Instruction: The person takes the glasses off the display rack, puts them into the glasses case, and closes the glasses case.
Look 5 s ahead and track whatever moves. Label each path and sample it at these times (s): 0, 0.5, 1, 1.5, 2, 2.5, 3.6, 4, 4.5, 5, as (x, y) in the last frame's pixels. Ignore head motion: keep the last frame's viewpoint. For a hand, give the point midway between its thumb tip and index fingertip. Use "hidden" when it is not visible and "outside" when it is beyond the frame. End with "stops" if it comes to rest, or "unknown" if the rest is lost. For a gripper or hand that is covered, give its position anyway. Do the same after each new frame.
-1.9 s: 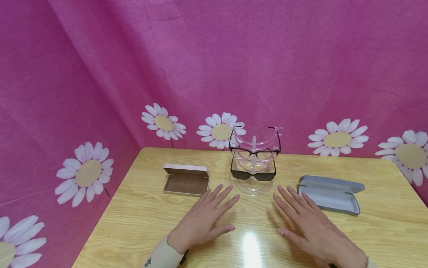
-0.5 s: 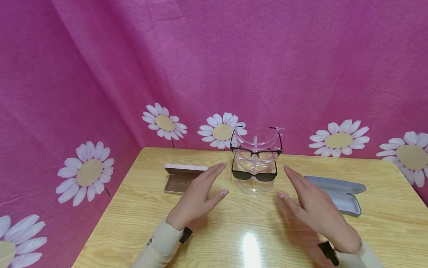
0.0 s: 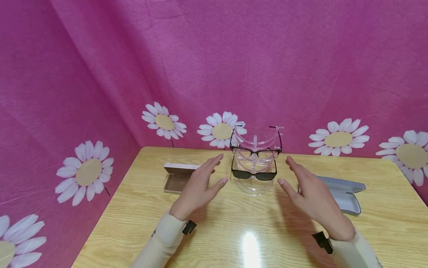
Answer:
black-framed clear eyeglasses: (255, 152) (255, 152) (255, 152) (255, 152) (255, 152) (255, 158) (256, 179) (257, 192) (256, 197) (255, 198)
left hand: (228, 165) (228, 154) (231, 145) (234, 143) (233, 143) (234, 147) (232, 165) (233, 176) (233, 181) (233, 181)
right hand: (282, 166) (281, 154) (279, 145) (278, 145) (278, 145) (278, 149) (278, 168) (282, 180) (279, 186) (276, 191)

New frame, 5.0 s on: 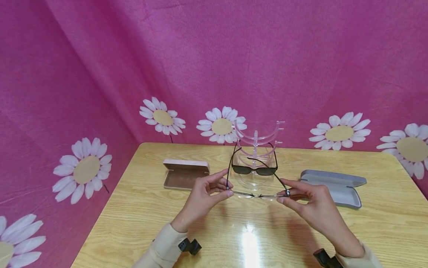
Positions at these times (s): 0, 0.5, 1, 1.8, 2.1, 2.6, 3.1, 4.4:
black-framed clear eyeglasses: (256, 194) (256, 196) (256, 197) (257, 197) (258, 197) (261, 196) (275, 187) (328, 188)
left hand: (233, 178) (232, 178) (233, 179) (237, 187) (237, 189) (240, 187) (253, 178) (303, 179)
right hand: (277, 187) (276, 194) (276, 195) (278, 193) (278, 193) (282, 190) (298, 180) (346, 185)

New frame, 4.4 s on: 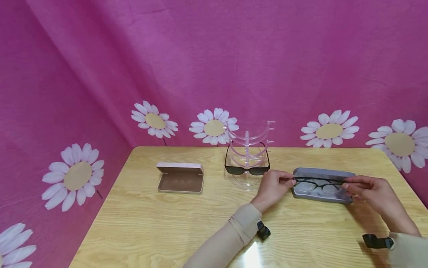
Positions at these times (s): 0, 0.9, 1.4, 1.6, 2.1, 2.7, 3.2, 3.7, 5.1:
left hand: (295, 177) (292, 180) (296, 183) (297, 183) (300, 185) (299, 185) (285, 182) (248, 172) (230, 162)
right hand: (337, 181) (342, 183) (343, 182) (345, 183) (345, 181) (344, 182) (337, 183) (322, 176) (267, 162)

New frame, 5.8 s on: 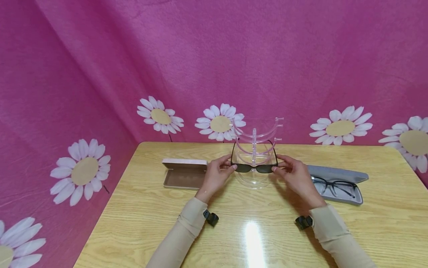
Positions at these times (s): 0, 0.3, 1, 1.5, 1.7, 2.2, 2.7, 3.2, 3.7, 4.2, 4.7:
black sunglasses: (254, 167) (254, 167) (256, 177) (255, 187) (254, 191) (255, 197) stops
left hand: (236, 159) (236, 157) (237, 165) (235, 173) (233, 177) (233, 182) stops
right hand: (274, 160) (274, 160) (277, 168) (277, 174) (276, 177) (277, 182) (276, 186) (273, 194) stops

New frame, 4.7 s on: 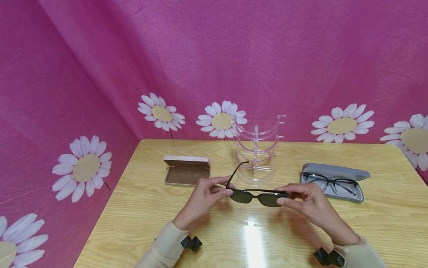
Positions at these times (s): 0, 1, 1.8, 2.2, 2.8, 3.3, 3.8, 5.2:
black sunglasses: (255, 197) (257, 197) (250, 192) (236, 188) (215, 184) (200, 181) (190, 177) (187, 174)
left hand: (234, 182) (237, 183) (232, 182) (219, 180) (199, 178) (186, 173) (177, 169) (174, 167)
right hand: (275, 194) (277, 192) (271, 187) (256, 181) (234, 176) (219, 174) (210, 172) (210, 170)

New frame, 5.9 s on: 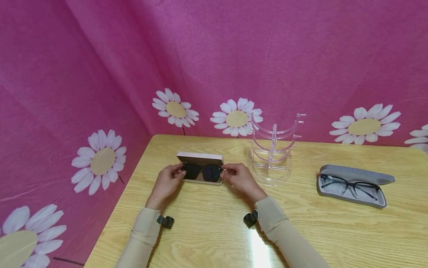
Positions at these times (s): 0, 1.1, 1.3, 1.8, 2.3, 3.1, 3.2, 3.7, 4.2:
left hand: (188, 166) (187, 155) (187, 158) (185, 168) (183, 167) (228, 169) (237, 171) (285, 178) (303, 175)
right hand: (225, 170) (221, 157) (222, 159) (222, 170) (226, 173) (275, 180) (284, 181) (346, 186) (388, 185)

